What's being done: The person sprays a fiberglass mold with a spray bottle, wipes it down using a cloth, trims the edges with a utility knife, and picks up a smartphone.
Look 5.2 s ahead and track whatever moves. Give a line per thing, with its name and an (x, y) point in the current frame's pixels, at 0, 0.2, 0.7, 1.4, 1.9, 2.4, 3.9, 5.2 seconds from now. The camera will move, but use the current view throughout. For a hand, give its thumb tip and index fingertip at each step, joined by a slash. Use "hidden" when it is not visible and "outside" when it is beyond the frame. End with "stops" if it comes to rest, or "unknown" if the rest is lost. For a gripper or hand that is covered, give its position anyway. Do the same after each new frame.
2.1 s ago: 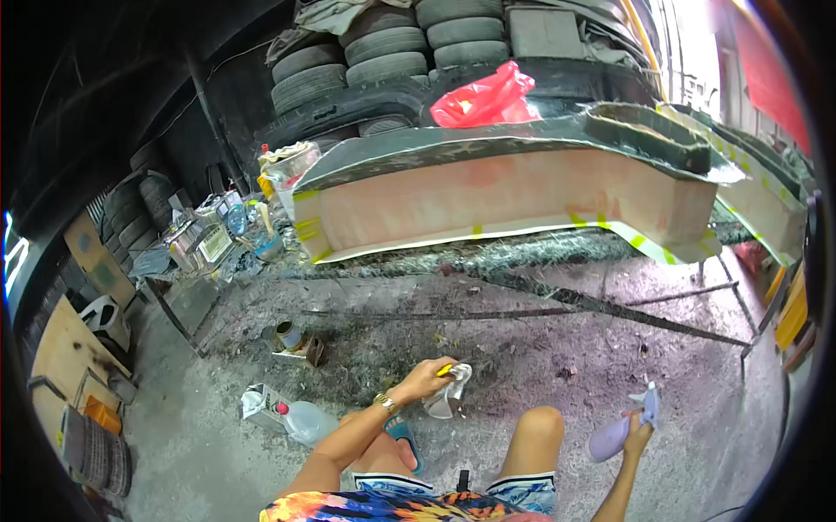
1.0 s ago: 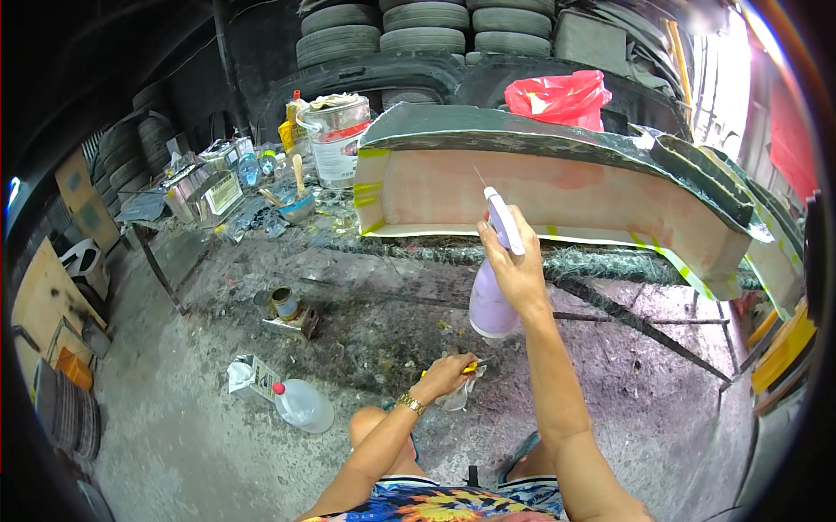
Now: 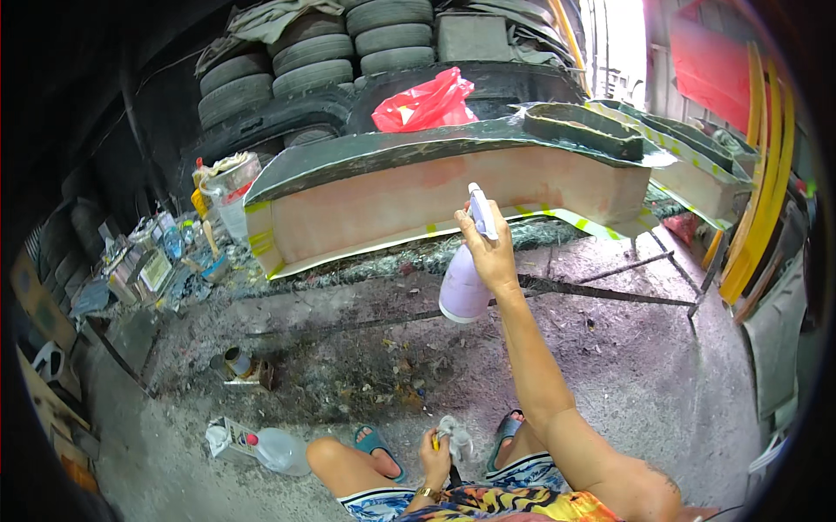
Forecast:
lavender spray bottle: (468, 270) (490, 268) (558, 270) (576, 428) (555, 458) hidden hidden hidden
white cloth rag: (455, 436) (469, 413) (449, 386) (430, 390) (433, 385) (485, 340) (397, 230) (348, 229)
yellow utility knife: (435, 441) (452, 416) (440, 375) (421, 375) (415, 378) (456, 333) (391, 369) (392, 388)
left hand: (446, 436)/(440, 430) (462, 409)/(456, 402) (445, 381)/(447, 366) (426, 383)/(429, 366) (427, 382)/(426, 367) (478, 322)/(482, 310) (406, 373)/(407, 372) (403, 392)/(399, 389)
right hand: (464, 211)/(470, 209) (488, 212)/(494, 213) (568, 211)/(572, 213) (585, 405)/(598, 402) (548, 462)/(561, 453) (484, 316)/(476, 296) (406, 192)/(402, 180) (335, 207)/(324, 201)

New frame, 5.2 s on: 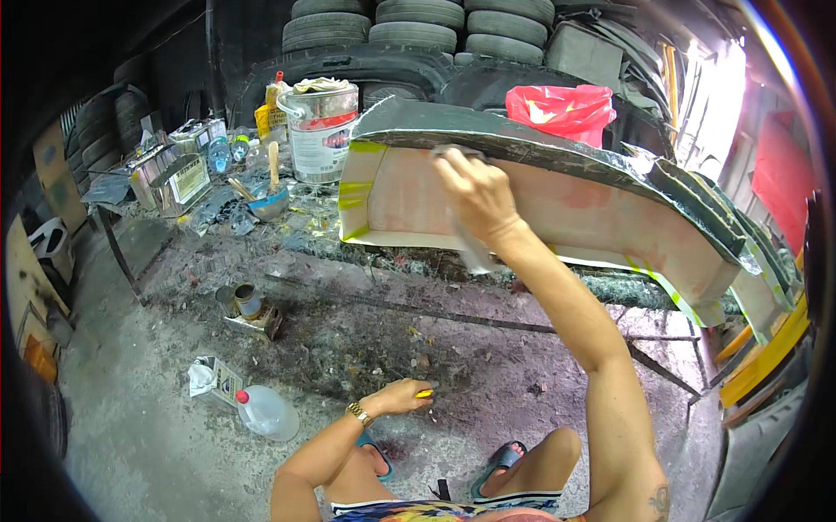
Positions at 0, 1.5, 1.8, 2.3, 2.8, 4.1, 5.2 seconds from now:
white cloth rag: (464, 215) (516, 210) (598, 233) (611, 236) (560, 227) (468, 167) (432, 228)
yellow utility knife: (423, 393) (405, 392) (405, 399) (402, 386) (419, 392) stops
left hand: (434, 401)/(429, 395) (413, 400)/(407, 391) (413, 407)/(409, 396) (410, 394)/(404, 388) (425, 401)/(420, 391) stops
right hand: (457, 184)/(447, 172) (496, 185)/(490, 175) (609, 209)/(606, 203) (625, 215)/(633, 205) (582, 199)/(582, 191) (459, 198)/(452, 190) (425, 197)/(420, 185)

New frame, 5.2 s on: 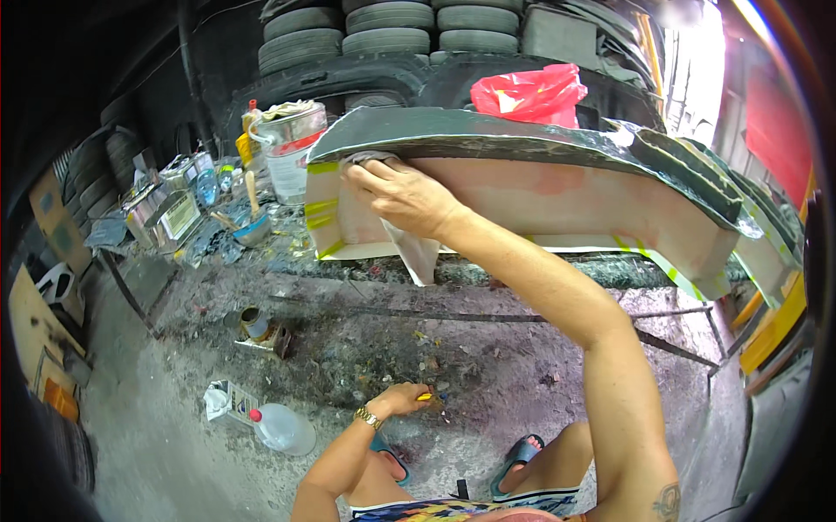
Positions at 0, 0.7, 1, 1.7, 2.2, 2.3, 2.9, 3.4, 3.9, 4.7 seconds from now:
white cloth rag: (405, 235) (469, 212) (468, 178) (403, 173) (413, 173) (389, 173) (466, 175) (568, 186) (570, 174) (543, 167)
yellow utility knife: (423, 397) (420, 401) (425, 396) (429, 401) (408, 399) (411, 400) (414, 400) (406, 402) (416, 408) (426, 413)
left hand: (431, 404)/(426, 397) (429, 408)/(422, 401) (430, 404)/(426, 395) (436, 404)/(433, 396) (416, 408)/(410, 398) (421, 407)/(413, 400) (422, 409)/(414, 403) (413, 409)/(407, 401) (422, 414)/(418, 404) (428, 421)/(425, 411)
right hand: (394, 205)/(388, 194) (481, 213)/(454, 195) (474, 216)/(450, 193) (415, 211)/(399, 199) (419, 222)/(400, 210) (393, 209)/(374, 198) (469, 216)/(464, 211) (555, 224)/(547, 215) (574, 210)/(568, 200) (542, 206)/(530, 194)

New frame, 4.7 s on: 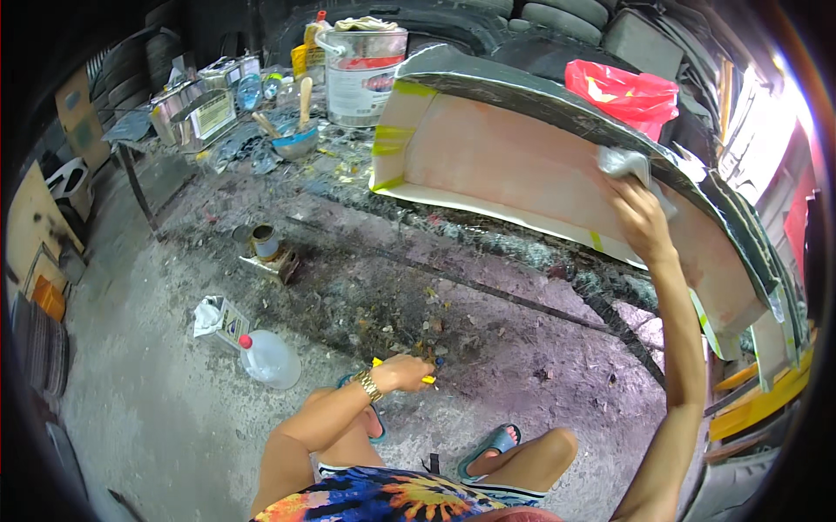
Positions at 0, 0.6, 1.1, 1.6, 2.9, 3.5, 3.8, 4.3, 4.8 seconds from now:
white cloth rag: (628, 170) (521, 342) (482, 267) (420, 176) (530, 202) (689, 217) (575, 219) (730, 393) (709, 376)
yellow utility knife: (426, 378) (418, 308) (382, 248) (363, 204) (305, 217) (292, 216) (313, 222) (306, 219) (361, 249)
left hand: (426, 388)/(425, 377) (448, 312)/(454, 303) (415, 234)/(417, 224) (378, 192)/(373, 164) (326, 186)/(324, 163) (313, 185)/(315, 163) (337, 194)/(345, 173) (329, 192)/(338, 172) (395, 230)/(407, 210)
right hand: (616, 208)/(608, 192) (546, 318)/(527, 318) (492, 231)/(490, 199) (429, 180)/(416, 166) (488, 216)/(466, 202) (686, 243)/(686, 217) (591, 249)/(570, 234) (749, 334)/(748, 326) (719, 367)/(717, 367)

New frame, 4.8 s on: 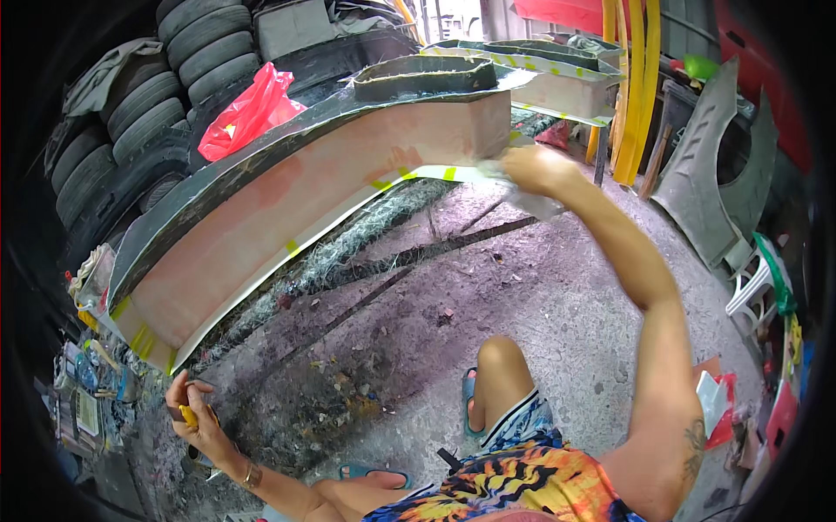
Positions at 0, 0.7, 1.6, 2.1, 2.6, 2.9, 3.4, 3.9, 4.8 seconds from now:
white cloth rag: (520, 189) (602, 158) (521, 207) (485, 123) (517, 295) (541, 293) (541, 290) (545, 299) (545, 306)
yellow utility knife: (188, 416) (292, 413) (405, 359) (404, 368) (410, 154) (428, 103) (432, 105) (431, 112) (448, 120)
left hand: (189, 389)/(183, 372) (311, 396)/(317, 397) (420, 354)/(415, 352) (412, 373)/(411, 366) (418, 154)/(425, 127) (427, 108)/(444, 90) (430, 111)/(441, 99) (429, 116)/(445, 95) (439, 126)/(454, 97)
right hand: (519, 175)/(520, 175) (598, 164)/(595, 163) (535, 164)/(519, 158) (463, 128)/(462, 124) (516, 257)/(510, 258) (540, 264)/(537, 272) (544, 263)/(539, 268) (547, 275)/(542, 276) (549, 280)/(544, 283)

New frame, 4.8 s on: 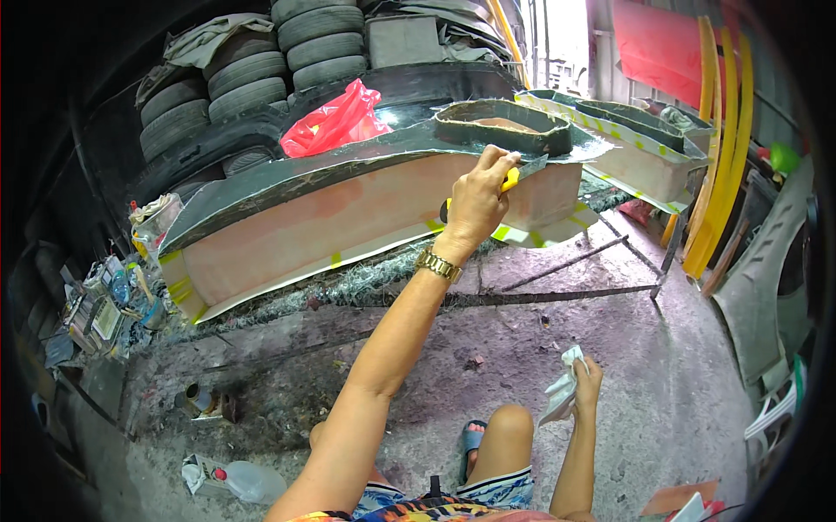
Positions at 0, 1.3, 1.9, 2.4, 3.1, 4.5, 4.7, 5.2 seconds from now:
white cloth rag: (563, 385) (455, 392) (447, 400) (447, 401) (449, 403) stops
yellow utility knife: (509, 179) (447, 356) (434, 367) (428, 367) (431, 369) stops
left hand: (500, 183)/(520, 157) (383, 457)/(386, 468) (382, 461)/(388, 471) (371, 453)/(377, 462) (374, 464)/(380, 473) (458, 177)/(477, 156) (463, 178)/(481, 156) (465, 178)/(482, 155)
right hand: (576, 361)/(570, 362) (437, 366)/(440, 360) (430, 375)/(435, 367) stops

